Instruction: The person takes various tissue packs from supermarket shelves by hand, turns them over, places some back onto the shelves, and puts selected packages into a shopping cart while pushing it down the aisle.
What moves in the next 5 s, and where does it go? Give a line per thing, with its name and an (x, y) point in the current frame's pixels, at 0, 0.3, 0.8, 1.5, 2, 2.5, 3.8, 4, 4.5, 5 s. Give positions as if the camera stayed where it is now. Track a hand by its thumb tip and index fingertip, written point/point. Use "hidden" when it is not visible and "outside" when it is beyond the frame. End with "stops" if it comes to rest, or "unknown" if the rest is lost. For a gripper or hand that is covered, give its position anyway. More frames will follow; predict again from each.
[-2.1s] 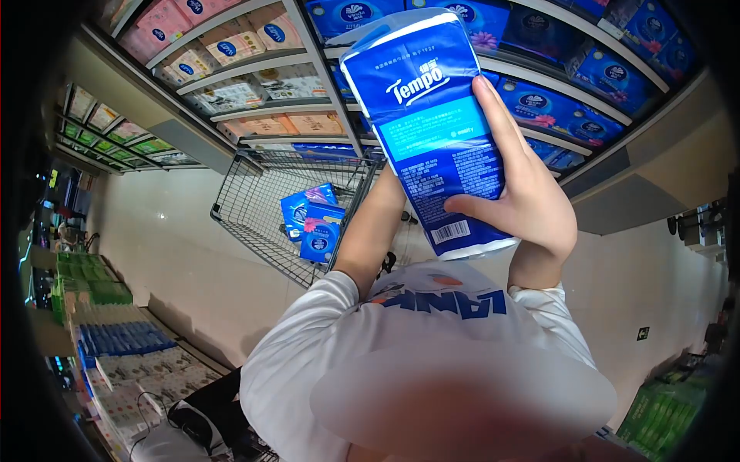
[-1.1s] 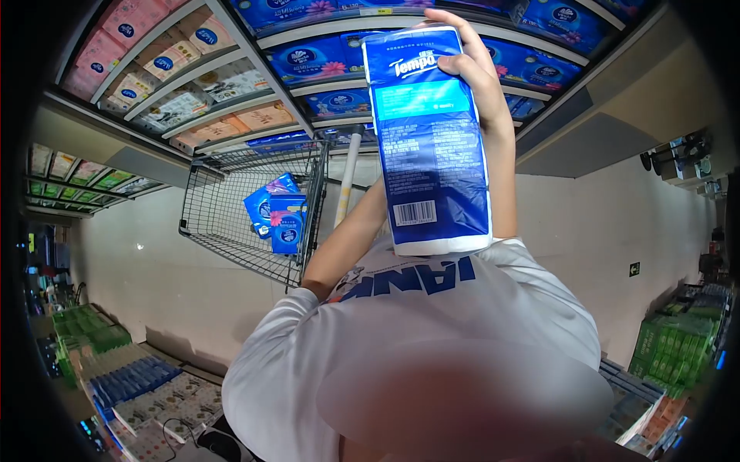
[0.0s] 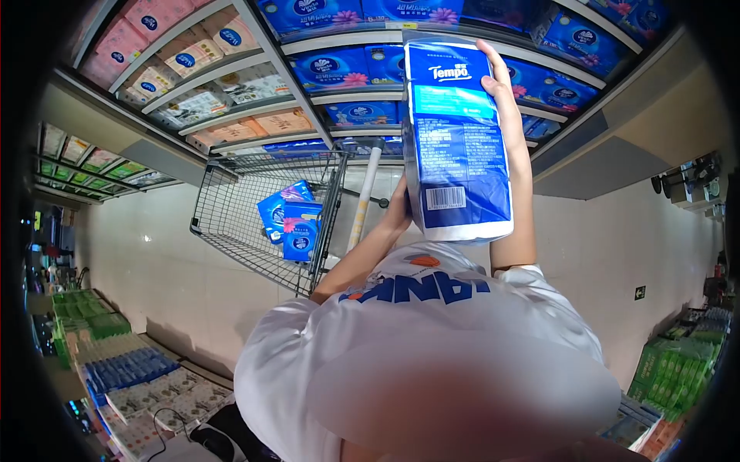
blue Tempo tissue pack: (458, 136) (405, 101) (374, 120) (394, 113) (394, 113) (402, 111) (379, 189) (382, 119) (412, 81) (420, 84)
right hand: (486, 79)/(479, 45) (423, 34)/(416, 4) (381, 66)/(374, 34) (413, 141)/(428, 79) (413, 135)/(425, 77) (431, 132)/(439, 78) (455, 195)/(440, 194) (484, 141)/(464, 139) (531, 70)/(495, 79) (553, 93)/(537, 71)

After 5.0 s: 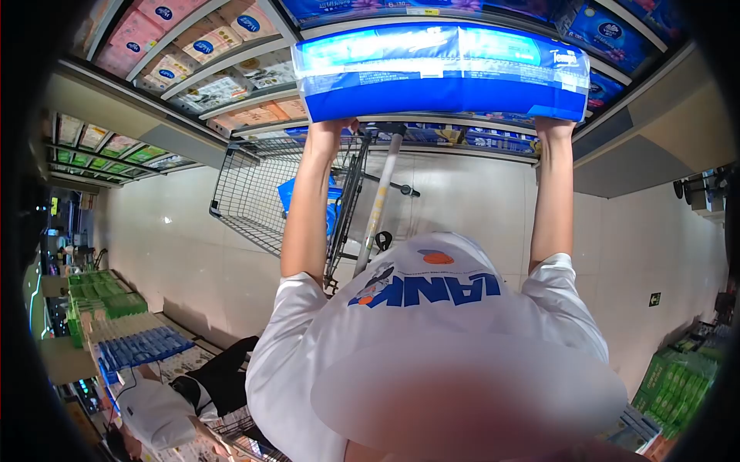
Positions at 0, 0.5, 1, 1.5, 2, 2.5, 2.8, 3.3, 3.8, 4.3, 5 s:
blue Tempo tissue pack: (442, 72) (440, 67) (433, 138) (421, 104) (409, 97) (428, 107) (423, 113) (401, 137) (296, 183) (301, 208) (221, 202)
left hand: (326, 93)/(344, 92) (299, 88)/(319, 68) (301, 103)/(331, 89) (330, 103)/(342, 98) (313, 114)/(328, 99) (401, 120)/(437, 118) (392, 106)/(430, 102) (329, 188)/(354, 172) (265, 235)/(273, 220) (275, 220)/(288, 211) (348, 219)/(337, 214)
right hand: (579, 86)/(563, 63) (588, 76)/(570, 52) (551, 109)/(525, 91) (515, 80)/(486, 80) (514, 79)/(501, 67) (462, 161)/(445, 93) (477, 179)/(462, 109) (482, 125)/(449, 84) unknown

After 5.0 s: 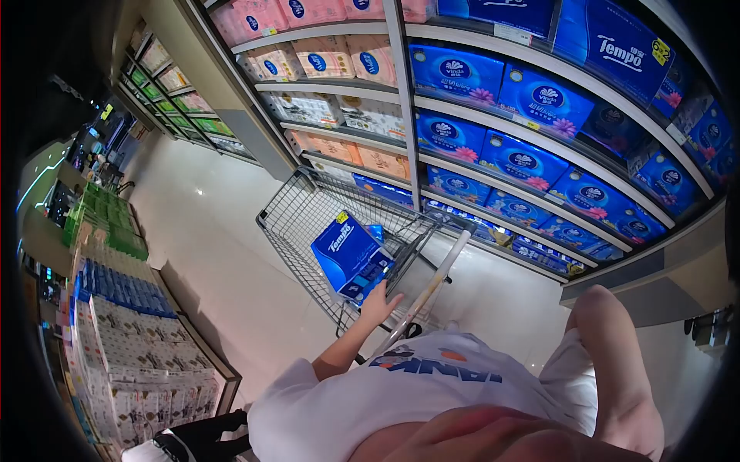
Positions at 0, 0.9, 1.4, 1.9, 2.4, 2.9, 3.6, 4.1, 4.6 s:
wire shopping cart: (345, 252) (323, 236) (278, 214) (255, 200) (251, 193) (241, 183) stops
left hand: (396, 291)/(385, 282) (366, 278)/(355, 277) (309, 251)/(301, 248) (280, 228)/(275, 232) (268, 218)/(263, 222) (258, 210)/(255, 215) stops

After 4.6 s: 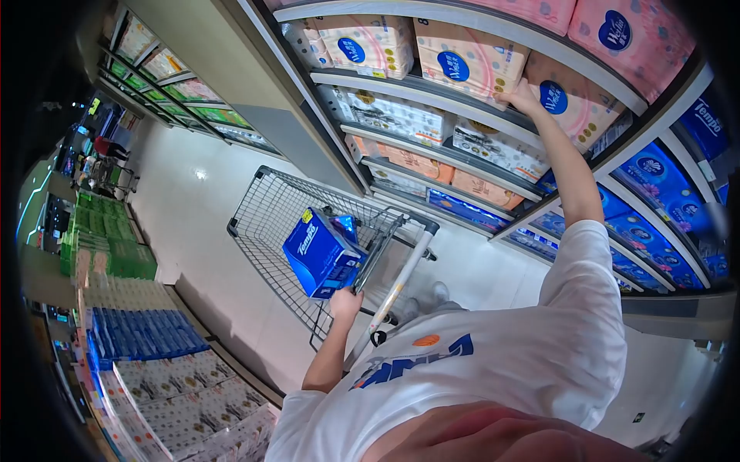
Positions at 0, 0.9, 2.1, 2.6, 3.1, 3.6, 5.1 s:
wire shopping cart: (320, 246) (319, 274) (319, 274) (319, 274) (319, 274) (279, 306) (296, 271)
peach Wider tissue pack: (468, 64) (467, 62) (465, 77) (491, 97) (472, 118) (445, 154) (521, 140)
left hand: (362, 292)/(352, 295) (371, 209)/(359, 193) (407, 58)/(396, 55) (429, 172)/(395, 119) (425, 210)/(375, 137) (381, 309)/(365, 291) (398, 285)/(381, 268)
right hand: (498, 95)/(510, 80) (504, 49)/(514, 54) (500, 106)/(528, 71) (615, 143)/(605, 110) (553, 185)/(539, 156) (516, 244)/(508, 201) (594, 225)/(587, 181)

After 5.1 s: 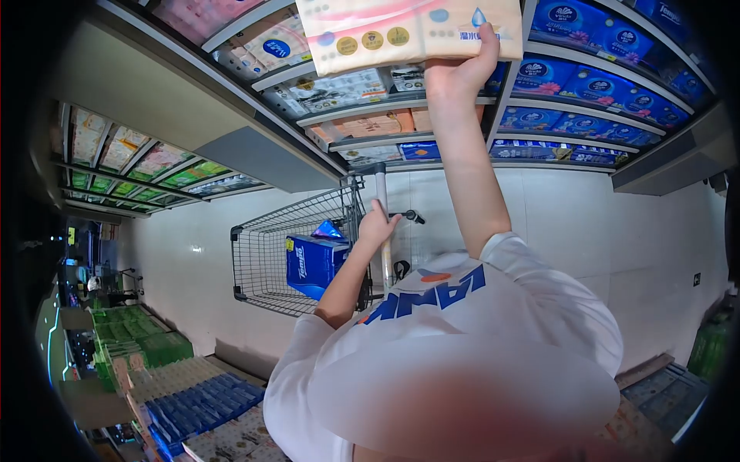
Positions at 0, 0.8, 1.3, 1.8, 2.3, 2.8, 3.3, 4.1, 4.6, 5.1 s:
wire shopping cart: (306, 251) (311, 252) (309, 266) stops
peach Wider tissue pack: (407, 17) (382, 18) (331, 60) (276, 159) (289, 224) (307, 200) (328, 195) (301, 231) (282, 247) (273, 239)
left hand: (399, 214)/(377, 206) (407, 196)/(390, 191) (341, 235)/(346, 201) (262, 222)/(256, 178) (240, 239)/(268, 197) (251, 228)/(278, 196) (275, 241)/(282, 202) (252, 263)/(263, 220) (230, 263)/(239, 224) (247, 282)/(233, 230)
right hand: (488, 31)/(468, 14) (467, 47)/(454, 28) (417, 83)/(413, 51) (356, 217)/(374, 166) (316, 283)/(305, 300) (388, 275)/(420, 224) (411, 283)/(447, 221) (409, 290)/(404, 233) (348, 274)/(376, 219) (376, 265)/(398, 196)

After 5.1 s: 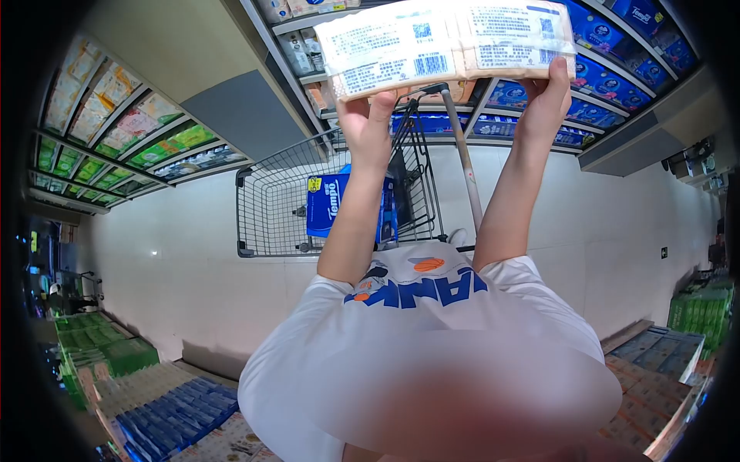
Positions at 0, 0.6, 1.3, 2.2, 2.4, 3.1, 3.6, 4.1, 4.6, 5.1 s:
peach Wider tissue pack: (446, 49) (452, 66) (456, 71) (466, 73) (463, 75) (462, 88) (436, 89) (453, 88) (454, 87) (400, 107)
left hand: (396, 90)/(356, 58) (395, 99)/(357, 65) (401, 103)/(354, 64) (413, 107)/(360, 63) (409, 109)/(358, 65) (399, 120)/(362, 79) (372, 126)/(336, 90) (386, 123)/(353, 85) (367, 121)/(342, 84) (369, 127)/(404, 109)
right hand: (560, 60)/(544, 42) (556, 89)/(543, 69) (559, 95)/(545, 72) (566, 100)/(555, 76) unknown

